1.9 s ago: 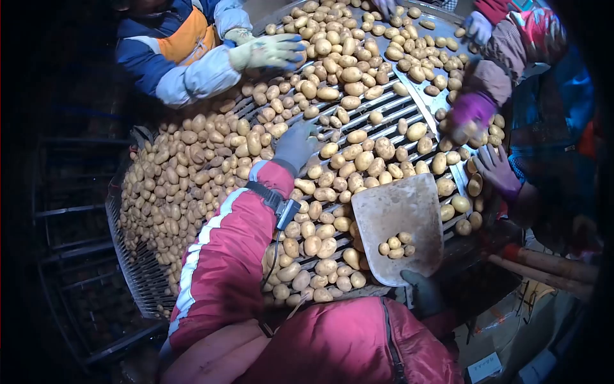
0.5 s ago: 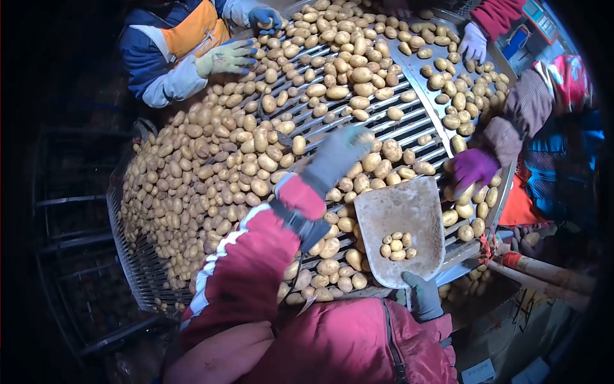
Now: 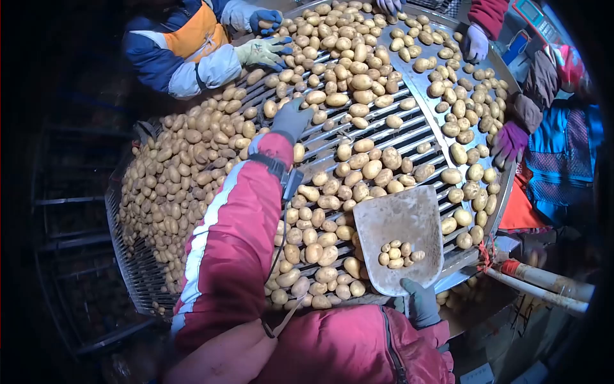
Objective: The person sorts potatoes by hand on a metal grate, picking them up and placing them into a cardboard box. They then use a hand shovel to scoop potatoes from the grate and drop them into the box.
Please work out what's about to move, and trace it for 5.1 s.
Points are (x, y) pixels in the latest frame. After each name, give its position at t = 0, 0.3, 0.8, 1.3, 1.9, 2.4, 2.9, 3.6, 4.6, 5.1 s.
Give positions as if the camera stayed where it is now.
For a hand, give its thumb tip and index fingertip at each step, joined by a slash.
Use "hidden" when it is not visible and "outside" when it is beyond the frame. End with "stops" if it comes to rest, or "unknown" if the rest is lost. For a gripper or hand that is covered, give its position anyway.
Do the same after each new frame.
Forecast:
white hand shovel: (399, 238) (400, 239) (400, 239) (400, 239) (401, 236) (402, 239) (404, 238) (402, 237) (409, 228) (386, 229)
bunch of small potatoes: (399, 254) (399, 255) (399, 255) (398, 254) (402, 251) (401, 252) (404, 250) (404, 250) (406, 244) (385, 246)
left hand: (313, 114)/(305, 103) (321, 110)/(308, 98) (319, 109)/(312, 98) (330, 129)/(333, 120) (299, 157)/(286, 144) (268, 182)/(259, 170) (289, 128)/(286, 126) (323, 136)/(318, 131) (352, 263)/(342, 234) (303, 259)/(269, 236)
right hand: (407, 282)/(409, 268) (404, 283)/(407, 271) (404, 282)/(408, 272) (403, 282)/(403, 277) (402, 282)/(398, 284) (406, 278)/(401, 287) (406, 276)/(397, 285) (405, 276)/(396, 284) (405, 276)/(401, 275) (386, 279)/(384, 276)

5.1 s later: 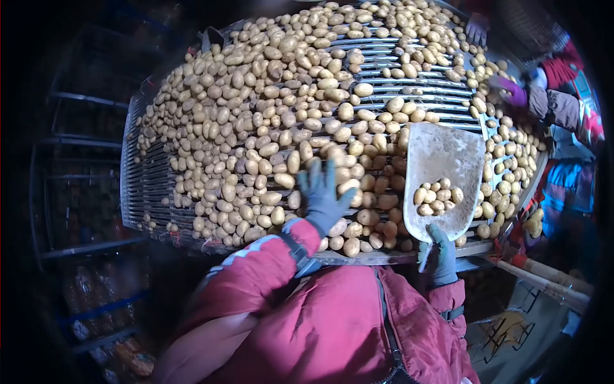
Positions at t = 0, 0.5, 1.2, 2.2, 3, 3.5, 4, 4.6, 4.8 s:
white hand shovel: (442, 181) (458, 184) (432, 194) (407, 197) (385, 184) (391, 185) stops
bunch of small potatoes: (436, 197) (448, 203) (425, 209) (403, 210) (385, 199) (388, 197) stops
left hand: (353, 193)/(329, 160) (407, 192)/(408, 170) (362, 182)/(363, 172) (330, 121)/(331, 112) (324, 118)/(322, 105) (327, 152)/(328, 140) (315, 114)/(318, 108) stops
right hand: (431, 227)/(426, 227) (438, 233)/(432, 233) (416, 237)/(411, 237) (398, 239)/(389, 242) (383, 230)/(379, 230) (385, 232)/(379, 233) (384, 231)/(379, 232) (384, 228)/(380, 229) (384, 226)/(380, 227)

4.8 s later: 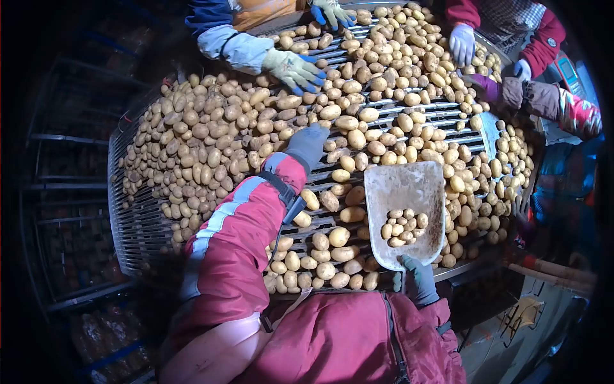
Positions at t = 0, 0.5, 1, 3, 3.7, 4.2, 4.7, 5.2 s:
white hand shovel: (405, 214) (405, 215) (404, 215) (414, 207) (434, 225) (445, 236) (444, 234) (435, 229)
bunch of small potatoes: (404, 227) (403, 227) (403, 228) (413, 220) (431, 237) (441, 248) (442, 247) (436, 242)
left hand: (318, 142)/(323, 138) (324, 146)/(326, 141) (345, 125)/(341, 113) (357, 119)/(358, 112) (361, 174)/(358, 172) (369, 174)/(368, 163) (367, 166)/(366, 161) (410, 197)/(403, 178)
right hand: (403, 259)/(400, 259) (403, 260)/(400, 260) (402, 263)/(400, 260) (413, 250)/(407, 254) (428, 267)/(421, 269) (438, 277)/(432, 277) (440, 277)/(435, 278) (442, 270)/(436, 271)

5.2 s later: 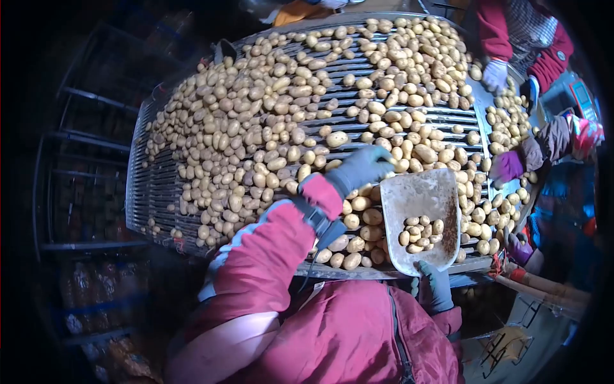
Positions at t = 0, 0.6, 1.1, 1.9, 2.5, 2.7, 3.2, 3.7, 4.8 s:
white hand shovel: (421, 220) (398, 191) (395, 186) (377, 195) (378, 199) (376, 198) (380, 201) (375, 191) (364, 183)
bunch of small potatoes: (420, 233) (396, 204) (392, 199) (377, 208) (375, 210) (374, 210) (378, 212) (375, 201) (364, 194)
left hand: (394, 177)/(391, 160) (345, 189)/(341, 167) (341, 165)/(337, 139) (299, 120)/(296, 109) (334, 125)/(332, 115) (337, 122)/(336, 113) (346, 157)/(345, 146) (263, 201)/(251, 191) (275, 198)/(269, 185)
right hand: (423, 262)/(417, 263) (398, 234)/(392, 238) (392, 231)/(383, 235) (381, 237)/(377, 238) (376, 240)/(373, 243) (375, 240)/(373, 244) (379, 249)/(378, 242) (378, 232)/(373, 237) (368, 237)/(365, 235)

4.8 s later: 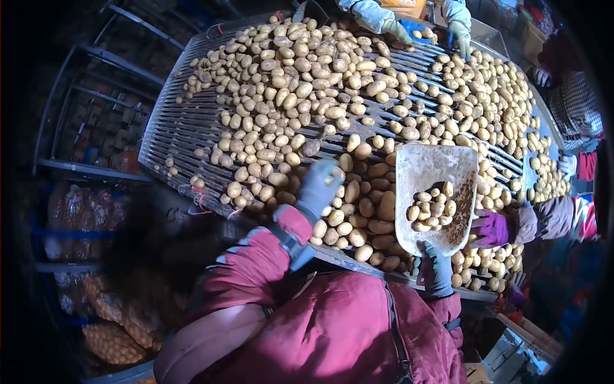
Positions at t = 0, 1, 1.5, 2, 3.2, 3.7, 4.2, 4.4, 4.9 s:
white hand shovel: (435, 199) (401, 218) (421, 279) (404, 364) (404, 380) (450, 373) (480, 362) (473, 370) (439, 372)
bunch of small potatoes: (432, 208) (397, 226) (414, 286) (397, 363) (400, 378) (448, 371) hidden hidden hidden
dark blemished potato: (311, 148) (348, 161) (390, 221) (423, 321) hidden hidden hidden hidden hidden
left hand: (337, 179)/(334, 164) (333, 166)/(345, 143) (383, 228)/(399, 213) (414, 318)/(432, 312) (421, 270)/(449, 279) (416, 264)/(442, 269) (413, 276)/(440, 279) (416, 278)/(439, 278) (426, 287)/(449, 286)
right hand: (424, 247)/(420, 244) (383, 258)/(375, 257) (387, 306)/(387, 300) (377, 361)/(374, 356) (387, 376)/(384, 368) (436, 366)/(435, 363) (469, 357)/(469, 357) (458, 364)/(458, 363) (411, 380)/(408, 378)

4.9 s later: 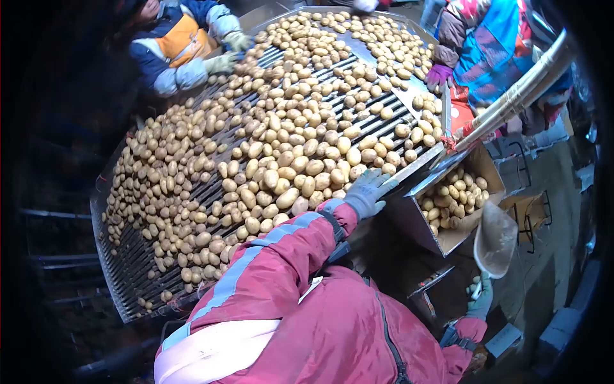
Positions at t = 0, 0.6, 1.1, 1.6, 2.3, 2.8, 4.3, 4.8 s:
white hand shovel: (496, 239) (280, 184) (143, 270) (138, 250) (151, 233) (181, 198) (154, 256) (122, 311)
left hand: (383, 203)/(395, 179) (287, 221)/(298, 216) (152, 288)/(143, 286) (145, 261)/(130, 253) (163, 251)/(148, 244) (187, 217)/(172, 206) (177, 278)/(178, 273) (134, 325)/(126, 331)
right hand: (486, 274)/(482, 277) (301, 242)/(305, 240) (220, 271)/(221, 269) (244, 251)/(245, 245) (284, 209)/(279, 211) (311, 191)/(303, 195) (191, 309)/(196, 304) (207, 295)/(213, 292)

